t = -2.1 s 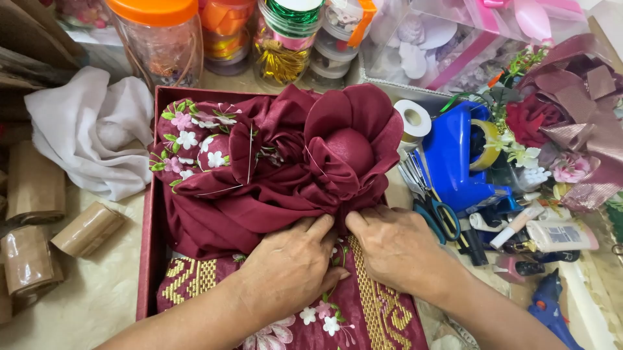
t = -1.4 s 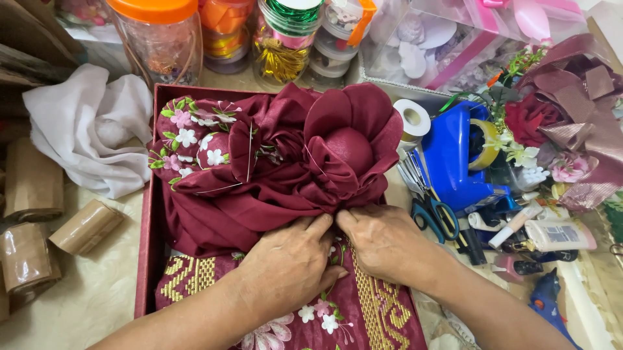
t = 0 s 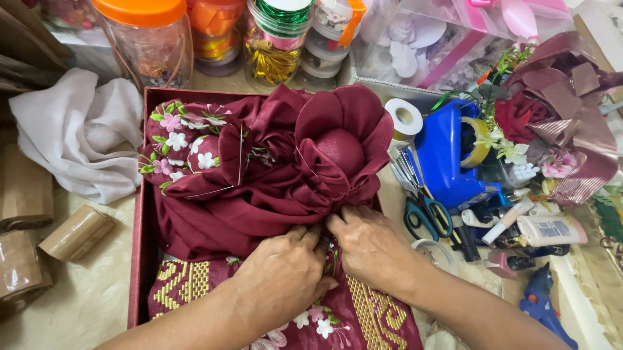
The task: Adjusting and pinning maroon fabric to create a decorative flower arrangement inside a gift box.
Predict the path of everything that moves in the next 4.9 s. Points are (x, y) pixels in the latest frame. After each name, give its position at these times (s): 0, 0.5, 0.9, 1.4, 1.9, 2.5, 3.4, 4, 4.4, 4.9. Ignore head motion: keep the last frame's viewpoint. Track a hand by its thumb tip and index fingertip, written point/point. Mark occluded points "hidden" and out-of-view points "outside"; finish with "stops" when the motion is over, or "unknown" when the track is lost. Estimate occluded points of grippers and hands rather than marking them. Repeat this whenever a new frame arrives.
left hand: (339, 288)/(311, 257) (336, 293)/(320, 252) (336, 294)/(320, 248) (335, 295)/(327, 237) (336, 293)/(322, 249) (346, 264)/(340, 261) (352, 301)/(324, 272) (345, 317)/(329, 272) (341, 320)/(327, 275) (342, 325)/(324, 275)
right hand: (351, 244)/(335, 231) (357, 237)/(346, 235) (352, 240)/(337, 233) (347, 233)/(341, 234) (370, 227)/(369, 237) (368, 254)/(373, 260) (358, 234)/(364, 241) (352, 227)/(357, 235) (353, 224)/(357, 234) (347, 228)/(346, 231)

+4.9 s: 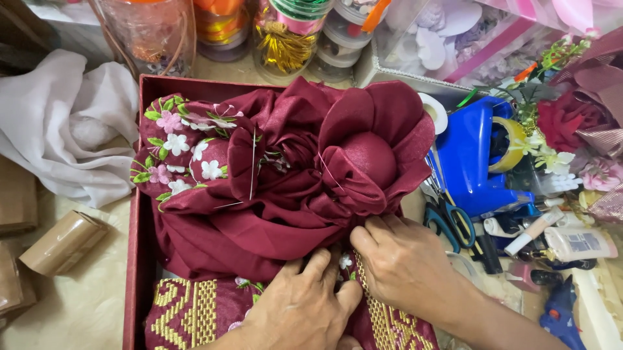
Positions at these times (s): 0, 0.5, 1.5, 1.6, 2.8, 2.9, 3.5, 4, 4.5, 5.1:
small straight pin: hidden hidden hidden hidden hidden hidden hidden (392, 261) (419, 287) hidden
left hand: (356, 347)/(338, 292) (356, 349)/(342, 287) (354, 346)/(340, 278) (354, 346)/(339, 279) (355, 347)/(338, 278) (354, 346)/(339, 278) (357, 346)/(339, 281) (387, 280)/(378, 277) (403, 292)/(395, 292) (350, 246)/(352, 247)
right hand: (368, 245)/(367, 249) (360, 245)/(354, 243) (346, 248)/(344, 250) (346, 246)/(348, 252) (345, 242)/(340, 244) (347, 245)/(346, 250) (379, 239)/(368, 235) (408, 268)/(402, 274) (445, 297)/(433, 299) (409, 254)/(409, 255)

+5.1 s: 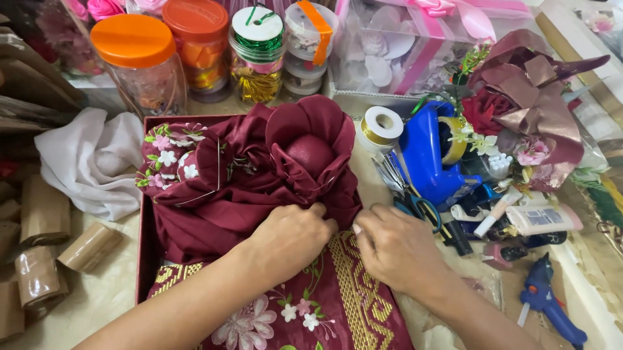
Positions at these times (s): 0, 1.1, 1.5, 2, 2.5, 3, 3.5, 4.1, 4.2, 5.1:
left hand: (317, 233)/(321, 234) (309, 238)/(318, 226) (310, 233)/(318, 225) (310, 221)/(317, 227) (308, 240)/(316, 226) (309, 236)/(317, 223) (309, 241)/(316, 219) (310, 223)/(313, 224) (310, 223)/(312, 223) (306, 228)/(308, 225)
right hand: (361, 230)/(362, 232) (351, 230)/(346, 227) (351, 229)/(345, 226) (346, 228)/(332, 227) (342, 225)/(332, 228) (337, 230)/(334, 227) (337, 233)/(338, 230) (333, 231)/(335, 231) (331, 234)/(333, 232) (343, 242)/(330, 233)

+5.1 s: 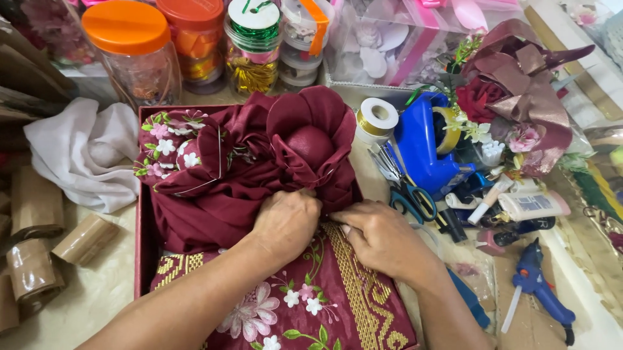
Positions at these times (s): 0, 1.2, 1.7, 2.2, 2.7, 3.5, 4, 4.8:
left hand: (307, 217)/(308, 214) (309, 217)/(315, 205) (204, 272)/(193, 240) (143, 341)/(140, 270) (202, 284)/(212, 263) (231, 223)/(238, 218) (251, 239)/(251, 245) (266, 251)/(269, 251)
right hand: (345, 228)/(331, 221) (338, 235)/(338, 238) (359, 218)/(347, 208) (361, 255)/(357, 230) (324, 252)/(311, 237) (277, 239)/(267, 236) (278, 232)/(300, 241) (289, 212)/(313, 231)

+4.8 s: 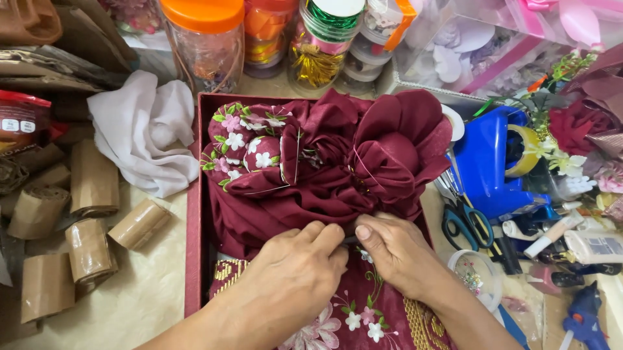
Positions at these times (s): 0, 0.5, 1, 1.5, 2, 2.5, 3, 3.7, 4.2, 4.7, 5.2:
draped maroon fabric with flower shapes: (321, 179) (318, 181) (317, 180) (318, 181) (306, 179) (305, 178) (305, 179) (306, 180) (307, 181) (316, 181) (317, 179)
small straight pin: hidden hidden hidden hidden hidden hidden hidden hidden (486, 281) (349, 243) hidden
left hand: (329, 268)/(331, 267) (358, 300)/(318, 257) (355, 302)/(323, 266) (349, 298)/(329, 255) (337, 301)/(319, 243) (335, 296)/(320, 234) (335, 297)/(319, 237) (339, 297)/(322, 235) (341, 299)/(320, 245) (349, 297)/(319, 266) (347, 296)/(322, 257)
right hand: (359, 229)/(376, 250) (381, 226)/(355, 238) (361, 239)/(343, 240) (339, 254)/(338, 247) (348, 258)/(342, 249) (504, 267)/(488, 265) (469, 280)/(480, 281) (481, 282)/(464, 279) (491, 275)/(486, 273) (361, 241)/(354, 242) (343, 233)/(342, 240)

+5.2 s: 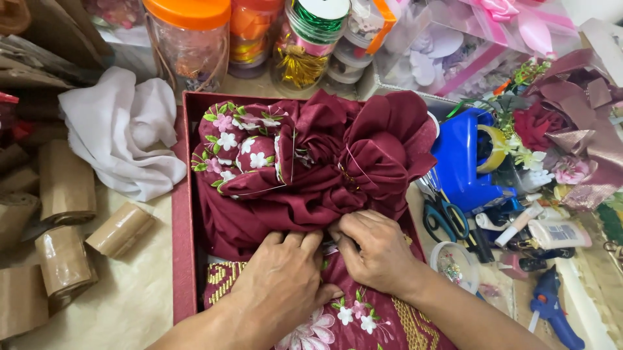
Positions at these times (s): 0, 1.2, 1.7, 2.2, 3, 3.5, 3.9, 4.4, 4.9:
left hand: (342, 293)/(315, 256) (342, 293)/(312, 264) (342, 293)/(313, 264) (340, 293)/(312, 262) (313, 313)/(300, 244) (200, 327)/(181, 264) (212, 338)/(203, 275) (247, 266)/(260, 263) (251, 254)/(254, 264)
right hand: (338, 231)/(337, 238) (347, 235)/(344, 234) (347, 240)/(350, 244) (342, 253)/(337, 240) (382, 294)/(373, 257) (405, 338)/(392, 304) (410, 323)/(395, 292) (314, 248)/(285, 237) (307, 252)/(288, 239)

